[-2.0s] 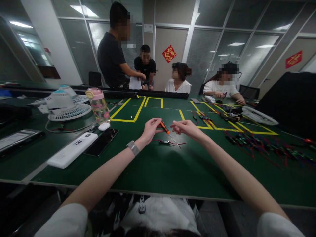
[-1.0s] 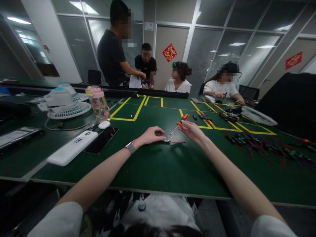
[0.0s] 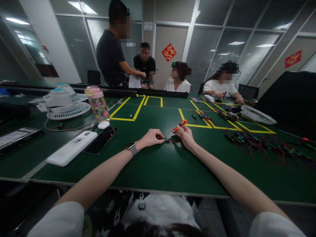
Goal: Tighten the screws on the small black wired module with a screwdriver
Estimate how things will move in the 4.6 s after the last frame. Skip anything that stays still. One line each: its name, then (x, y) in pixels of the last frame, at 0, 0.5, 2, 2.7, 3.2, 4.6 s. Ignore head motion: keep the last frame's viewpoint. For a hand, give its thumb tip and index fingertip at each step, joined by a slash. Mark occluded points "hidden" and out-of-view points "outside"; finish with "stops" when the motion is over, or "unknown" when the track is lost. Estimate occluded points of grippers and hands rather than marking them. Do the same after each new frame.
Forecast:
orange and black screwdriver: (175, 130) (175, 126) (173, 126) (168, 127) (168, 126) (171, 126)
right hand: (176, 125)/(178, 127) (173, 124)/(176, 124) (173, 117)/(174, 115) (167, 116)/(165, 117) (171, 116)/(167, 112) (176, 113)/(173, 114)

